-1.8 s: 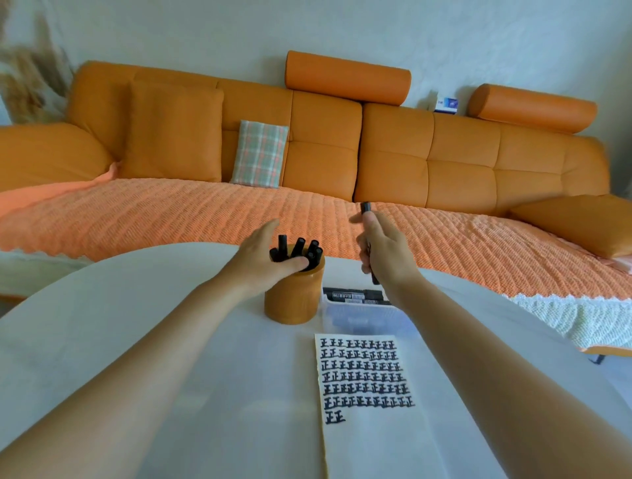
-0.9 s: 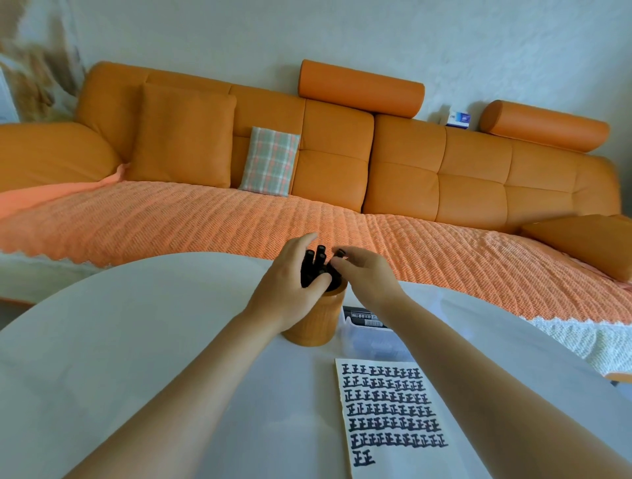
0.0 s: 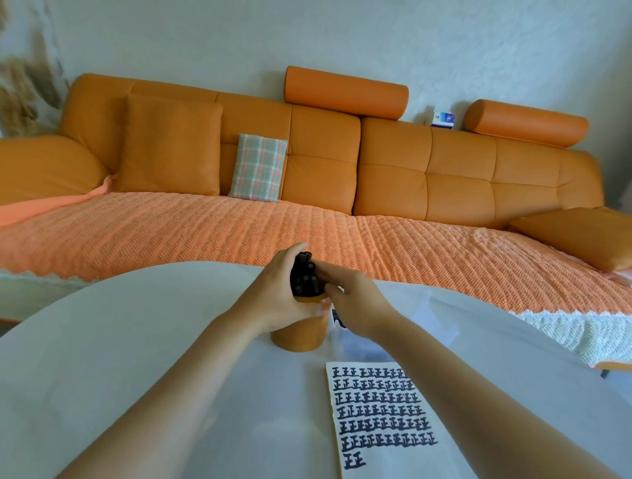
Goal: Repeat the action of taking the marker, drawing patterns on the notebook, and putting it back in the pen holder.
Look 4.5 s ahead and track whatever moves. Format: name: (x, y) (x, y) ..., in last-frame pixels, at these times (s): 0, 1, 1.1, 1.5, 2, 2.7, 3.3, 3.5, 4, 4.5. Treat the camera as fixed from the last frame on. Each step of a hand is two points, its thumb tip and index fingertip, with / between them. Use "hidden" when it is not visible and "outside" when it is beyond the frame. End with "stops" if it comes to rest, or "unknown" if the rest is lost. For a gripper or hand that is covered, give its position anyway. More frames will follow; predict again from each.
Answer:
black marker: (350, 313) (351, 313) (351, 314) (372, 290) (388, 359) (375, 398) (378, 401) (389, 398) (400, 465) outside
black marker cap: hidden hidden hidden hidden hidden hidden hidden (362, 398) (311, 400) hidden
left hand: (331, 306)/(308, 240) (345, 352)/(364, 325) (346, 356)/(364, 321) (354, 352)/(363, 313) (370, 393)/(375, 360) (378, 410)/(369, 404) (377, 406)/(371, 405) (372, 402)/(369, 398) (338, 418)/(322, 362) (336, 469)/(318, 370)
right hand: (331, 285)/(311, 256) (357, 320)/(354, 324) (354, 319)/(354, 321) (369, 287)/(363, 288) (410, 358)/(405, 353) (389, 406)/(388, 402) (390, 414)/(391, 413) (391, 420)/(384, 373) (441, 466)/(399, 437) (371, 468)/(367, 452)

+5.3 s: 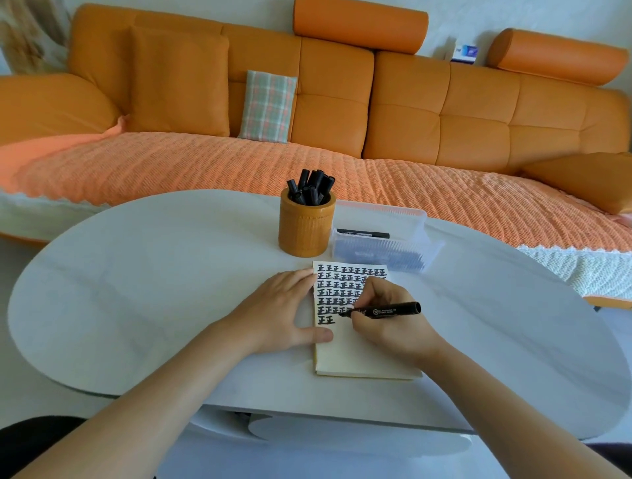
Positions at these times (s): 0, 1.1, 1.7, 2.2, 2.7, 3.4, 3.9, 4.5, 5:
black marker: (383, 311) (382, 314) (382, 317) (386, 287) (374, 280) (343, 288) (349, 305) (357, 290) (349, 176)
black marker cap: hidden hidden hidden (289, 289) (295, 279) (313, 284) hidden hidden hidden
left hand: (333, 333)/(319, 268) (333, 332)/(319, 267) (333, 332)/(319, 267) (306, 289)/(309, 251) (295, 282)/(299, 276) (317, 289)/(322, 282) (342, 295)/(340, 303) (308, 283)/(310, 268) (297, 234)/(275, 196)
right hand: (354, 316)/(362, 313) (348, 313)/(364, 317) (346, 319)/(359, 320) (354, 290)/(351, 281) (380, 267)/(353, 265) (357, 289)/(344, 280) (335, 311)/(364, 313) (333, 286)/(354, 297) (354, 156)/(355, 144)

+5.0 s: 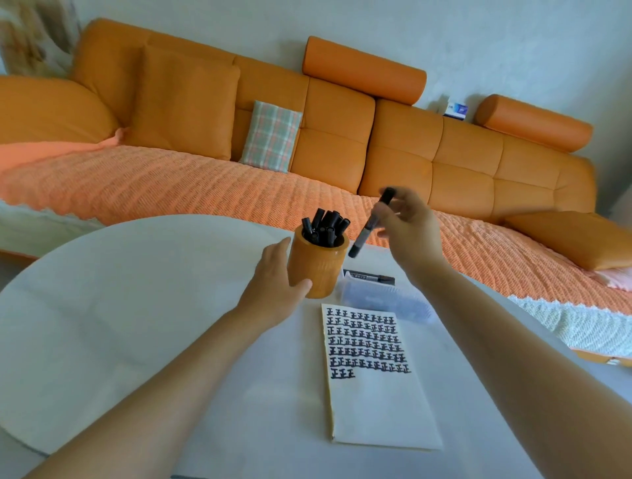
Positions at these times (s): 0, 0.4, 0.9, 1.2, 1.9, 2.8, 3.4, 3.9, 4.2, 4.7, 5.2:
black marker: (371, 223) (337, 223) (338, 225) (336, 224) hidden hidden hidden hidden hidden hidden hidden
black marker: (370, 277) (370, 277) (370, 277) (370, 277) hidden (384, 285) (375, 319) (371, 337) (373, 337) (373, 336) (382, 342)
left hand: (310, 275)/(290, 234) (312, 273)/(294, 234) (311, 278)/(294, 235) (310, 276)/(293, 238) (320, 305)/(320, 299) (329, 301)/(331, 299) (363, 330)/(361, 309) (367, 340)/(370, 327) (369, 345)/(376, 334) (375, 342)/(377, 336) (362, 342)/(365, 333)
right hand: (379, 205)/(380, 193) (341, 216)/(339, 201) (343, 228)/(344, 214) (346, 229)/(345, 213) (368, 275)/(353, 272) (374, 266)/(365, 258) (399, 322)/(411, 316) (373, 344)/(370, 336) (385, 339)/(379, 342) (382, 336)/(383, 344) (384, 350)/(378, 325)

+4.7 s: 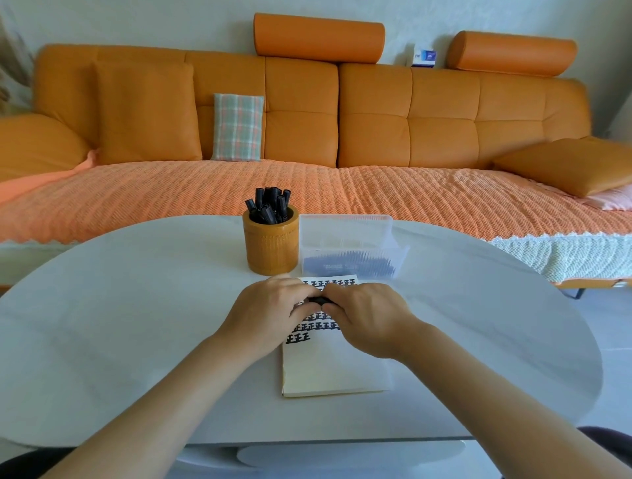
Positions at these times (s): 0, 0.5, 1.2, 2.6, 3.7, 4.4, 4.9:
black marker: (322, 299) (332, 304) (359, 306) (355, 323) (356, 326) (357, 300) (327, 292)
black marker cap: hidden (306, 299) (268, 311) (273, 311) (273, 311) (267, 312) (270, 297)
left hand: (320, 305)/(322, 298) (309, 307)/(311, 298) (270, 311)/(268, 300) (291, 342)/(286, 289) (291, 343)/(286, 289) (275, 323)/(279, 295) (273, 299)/(278, 291)
right hand: (326, 298)/(331, 305) (329, 310)/(324, 288) (332, 312)/(324, 297) (323, 330)/(335, 330) (318, 335)/(329, 336) (335, 302)/(319, 294) (334, 298)/(327, 283)

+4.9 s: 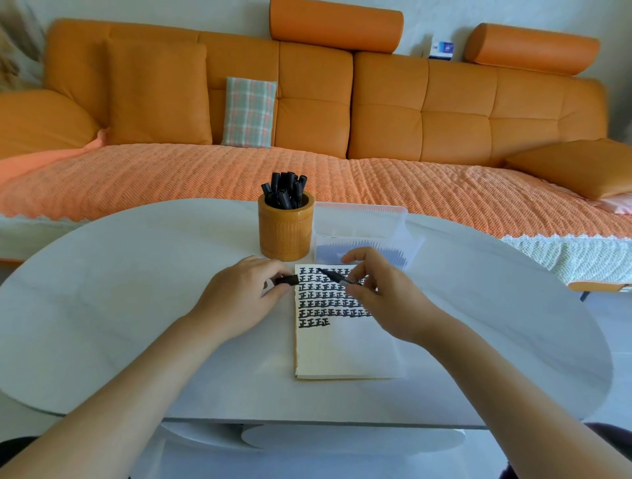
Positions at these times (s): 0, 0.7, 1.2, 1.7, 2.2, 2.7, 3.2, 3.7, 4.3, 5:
black marker: (341, 278) (332, 293) (342, 301) (348, 287) (320, 169) (301, 185) (309, 191) hidden hidden hidden
black marker: hidden hidden hidden hidden hidden hidden hidden hidden (346, 241) (337, 275)
black marker cap: (285, 281) (307, 293) hidden hidden hidden hidden hidden hidden hidden hidden
left hand: (288, 283)/(293, 275) (313, 297)/(315, 289) (305, 286)/(308, 282) (295, 292)/(297, 278) (292, 285)/(295, 273) (291, 284)/(296, 270) (293, 280)/(297, 269) (292, 279)/(295, 271) (301, 270)/(305, 260) (321, 283)/(320, 277)
right hand: (349, 284)/(343, 269) (342, 293)/(328, 284) (319, 308)/(361, 312) (325, 283)/(353, 295) (324, 148)/(320, 141) (291, 184)/(289, 177) (344, 230)/(336, 233) (343, 237)/(338, 240) (345, 241)/(341, 234) (355, 269)/(358, 257)

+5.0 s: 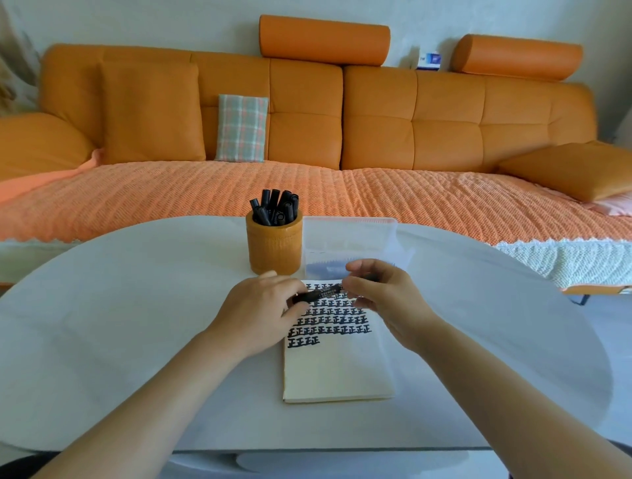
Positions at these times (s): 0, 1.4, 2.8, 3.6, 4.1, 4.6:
black marker: (326, 291) (327, 305) (366, 327) (363, 336) (366, 332) (364, 337)
black marker cap: hidden (314, 304) (278, 311) stops
left hand: (309, 301)/(309, 294) (322, 306)/(325, 304) (296, 346)/(290, 291) stops
right hand: (344, 286)/(346, 272) (326, 308)/(333, 311) (333, 328)/(345, 329) (334, 338)/(348, 338) (334, 336)/(348, 336) (332, 342)/(347, 342)

